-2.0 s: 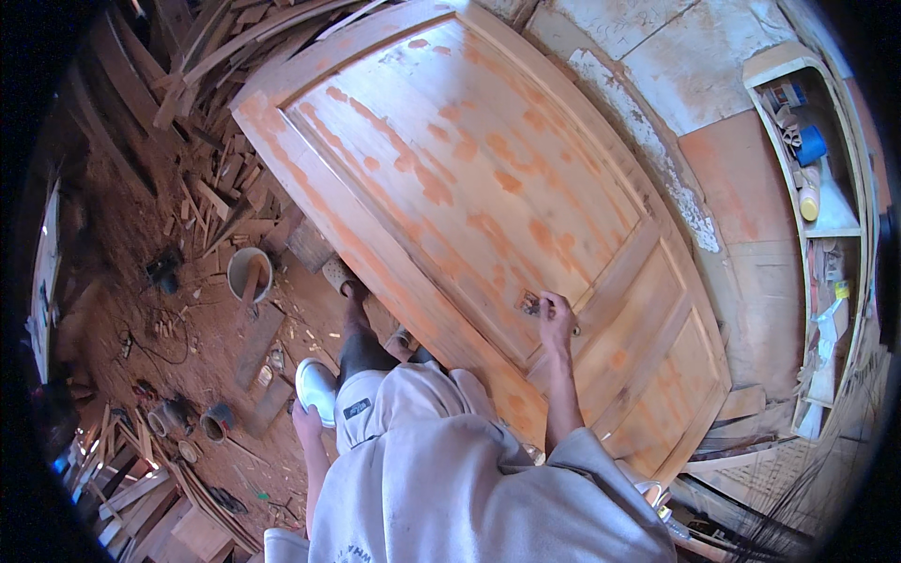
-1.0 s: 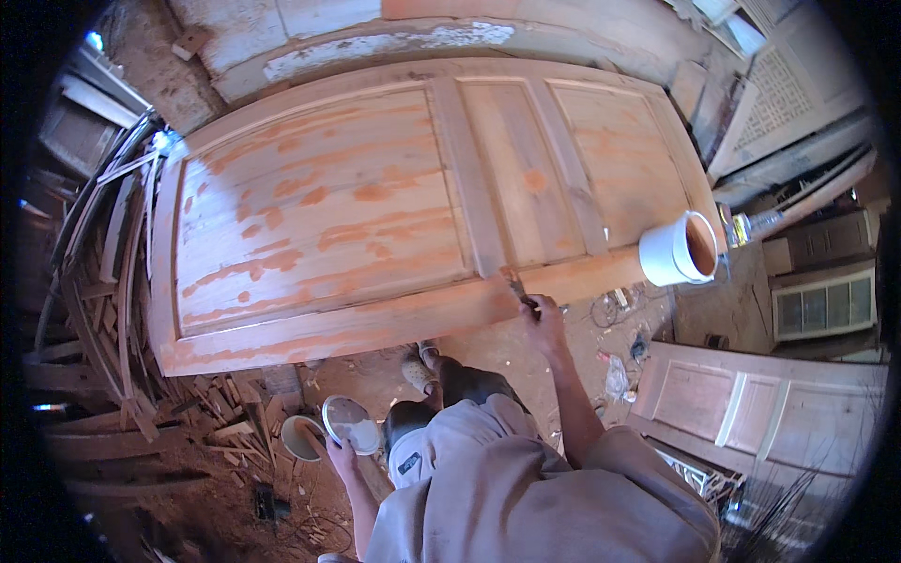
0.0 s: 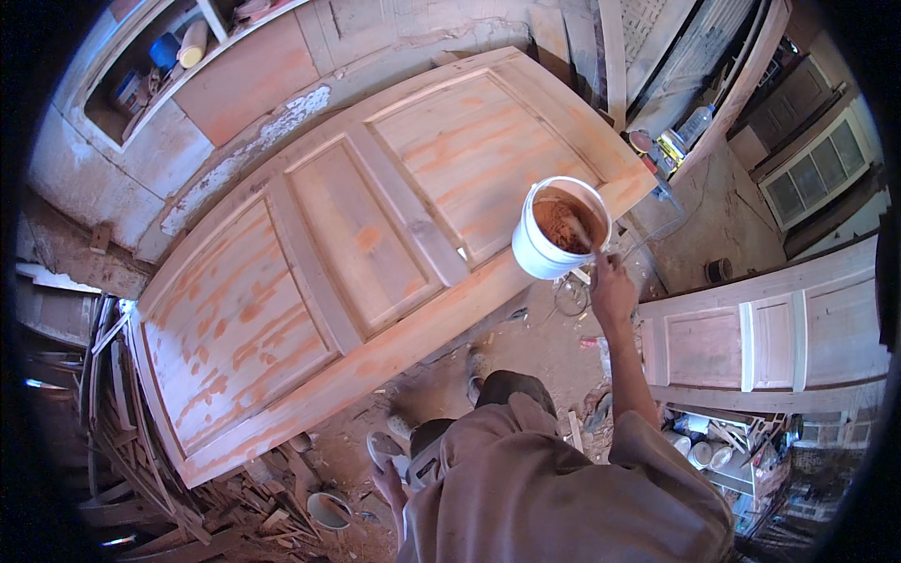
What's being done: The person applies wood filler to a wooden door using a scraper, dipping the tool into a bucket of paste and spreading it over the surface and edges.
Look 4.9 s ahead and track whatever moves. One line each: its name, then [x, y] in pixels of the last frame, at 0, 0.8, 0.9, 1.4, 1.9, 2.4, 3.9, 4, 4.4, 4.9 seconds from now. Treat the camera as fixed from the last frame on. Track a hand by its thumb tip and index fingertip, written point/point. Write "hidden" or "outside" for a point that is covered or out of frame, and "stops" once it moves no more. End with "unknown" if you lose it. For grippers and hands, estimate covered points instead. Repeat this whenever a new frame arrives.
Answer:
metal scraper with dark handle: [597, 253] [473, 339] [461, 335] [472, 349] [518, 339] [472, 333] [547, 206] [547, 207] [545, 209] [584, 215]
round white plastic lid: [389, 456] [384, 442] [385, 449] [371, 468] [369, 465] [383, 479] [465, 488] [466, 488] [451, 475] [445, 472]
left hand: [389, 461]/[382, 457] [386, 453]/[376, 451] [385, 462]/[377, 460] [373, 479]/[365, 475] [368, 476]/[364, 472] [388, 490]/[386, 486] [468, 496]/[463, 497] [469, 496]/[466, 497] [455, 485]/[451, 485] [447, 481]/[443, 482]
right hand: [598, 270]/[599, 248] [472, 342]/[477, 342] [460, 337]/[467, 345] [470, 348]/[472, 350] [514, 331]/[515, 333] [464, 329]/[478, 327] [559, 207]/[554, 210] [561, 206]/[554, 211] [556, 211]/[554, 214] [592, 211]/[598, 225]

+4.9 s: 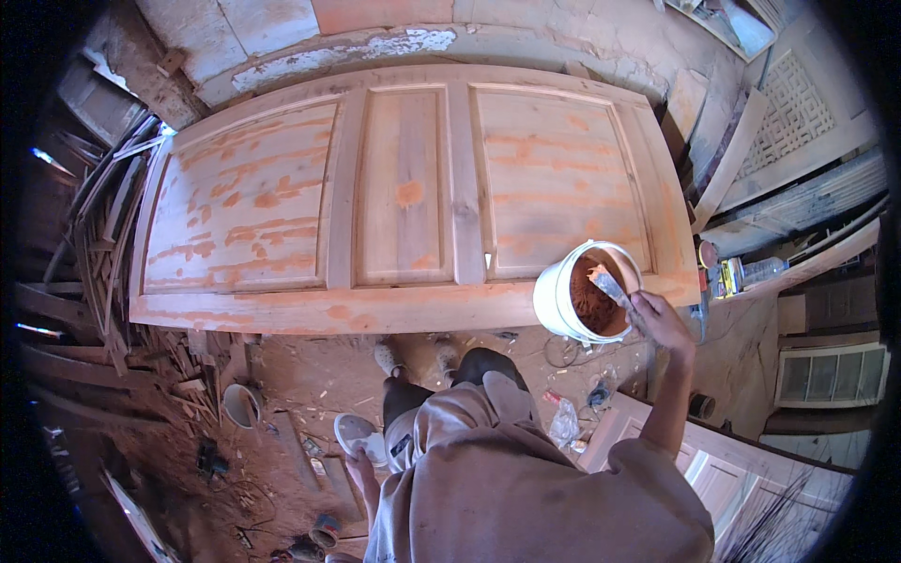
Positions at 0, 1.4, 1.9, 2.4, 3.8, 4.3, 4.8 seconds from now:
metal scraper with dark handle: [621, 297] [295, 324] [251, 259] [226, 269] [219, 273] [218, 270] [215, 293]
round white plastic lid: [360, 439] [336, 476] [316, 458] [303, 420] [305, 428] [302, 428] [262, 416]
left hand: [357, 448]/[354, 446] [339, 483]/[340, 483] [319, 467]/[322, 469] [302, 431]/[309, 435] [303, 437]/[310, 442] [299, 437]/[306, 442] [258, 424]/[263, 429]
right hand: [631, 299]/[627, 314] [292, 318]/[286, 311] [244, 266]/[257, 263] [222, 284]/[228, 271] [215, 287]/[221, 275] [214, 282]/[220, 270] [210, 299]/[219, 290]

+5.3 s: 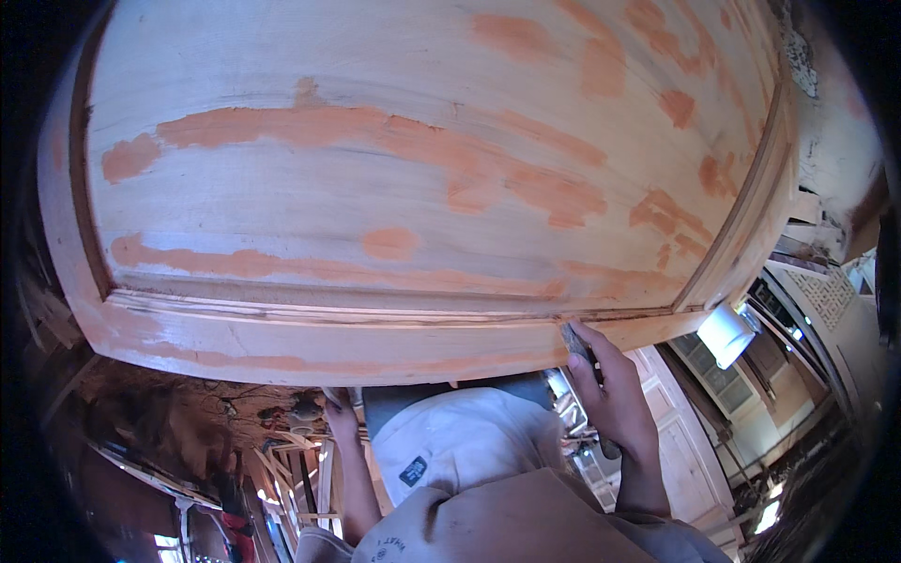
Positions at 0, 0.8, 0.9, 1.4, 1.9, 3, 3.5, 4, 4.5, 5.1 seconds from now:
metal scraper with dark handle: [587, 360] [575, 358] [575, 359] [567, 365] [559, 361] [536, 368] [535, 373] [511, 370] [507, 378] [491, 381]
left hand: [341, 388]/[338, 386] [322, 402]/[309, 393] [322, 403]/[308, 394] [319, 397]/[306, 392] [314, 396]/[307, 391] [315, 396]/[306, 389] [314, 395]/[309, 389] [314, 401]/[308, 393] stops
right hand: [574, 361]/[577, 328] [564, 355]/[570, 325] [563, 356]/[569, 327] [556, 364]/[561, 332] [547, 361]/[556, 331] [526, 367]/[535, 335] [520, 372]/[533, 340] [498, 372]/[513, 338] [492, 380]/[507, 341] [479, 385]/[493, 344]

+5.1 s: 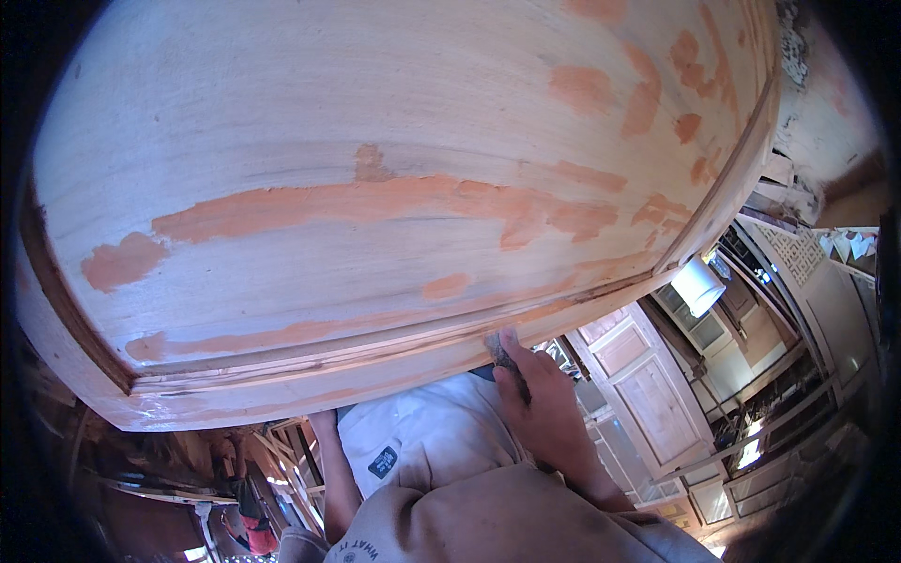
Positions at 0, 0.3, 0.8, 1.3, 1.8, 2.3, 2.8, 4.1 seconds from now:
metal scraper with dark handle: [512, 370] [509, 369] [550, 387] [606, 321] [569, 338] [581, 344] [578, 335] [620, 306]
left hand: [323, 388]/[316, 378] [324, 387]/[316, 378] [321, 387]/[311, 379] [324, 386]/[308, 378] [327, 382]/[315, 377] [325, 384]/[313, 378] [321, 382]/[309, 375] [407, 363]/[402, 357]
right hand: [502, 374]/[511, 337] [499, 377]/[506, 339] [538, 389]/[540, 353] [602, 327]/[595, 311] [567, 345]/[577, 314] [573, 345]/[575, 315] [569, 341]/[573, 312] [616, 321]/[608, 293]

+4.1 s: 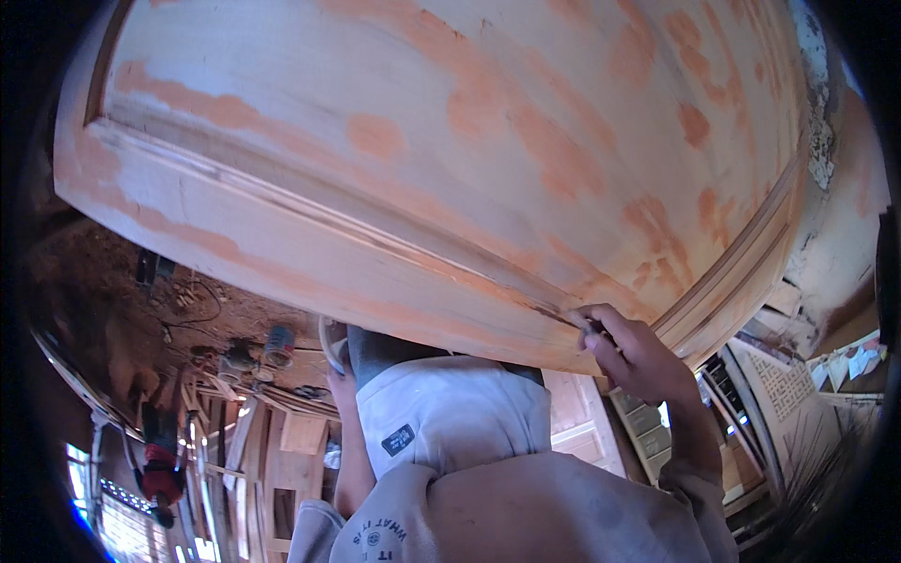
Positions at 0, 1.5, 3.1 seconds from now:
metal scraper with dark handle: [597, 328] [570, 253] [568, 250]
round white plastic lid: [334, 342] [407, 347] [406, 345]
left hand: [344, 355]/[341, 349] [420, 367]/[419, 357] [420, 366]/[418, 355]
right hand: [588, 343]/[585, 312] [539, 267]/[549, 255] [531, 273]/[542, 256]

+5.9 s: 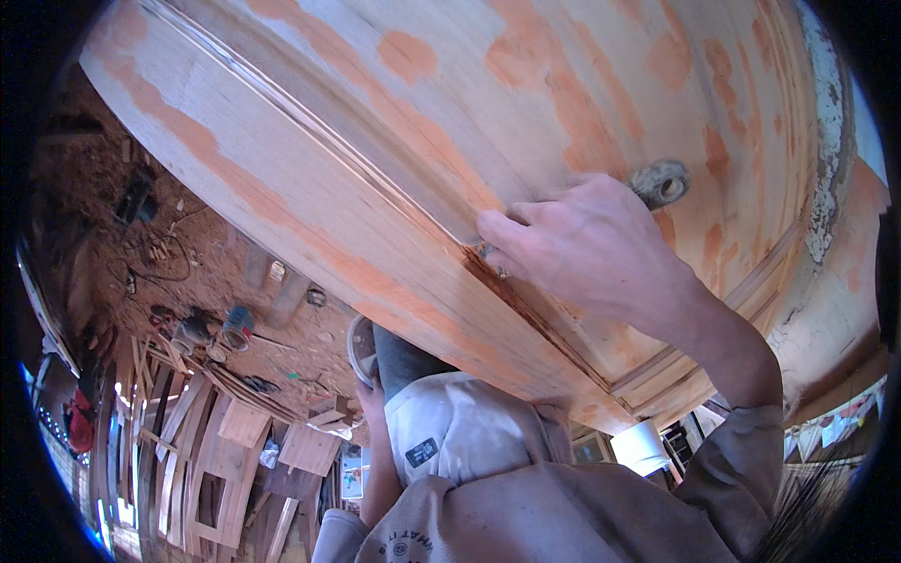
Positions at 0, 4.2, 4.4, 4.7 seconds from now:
metal scraper with dark handle: [563, 225] [601, 261] [597, 276] [593, 273]
right hand: [509, 257]/[531, 233] [552, 282]/[573, 262] [551, 294]/[572, 277] [541, 294]/[561, 280]

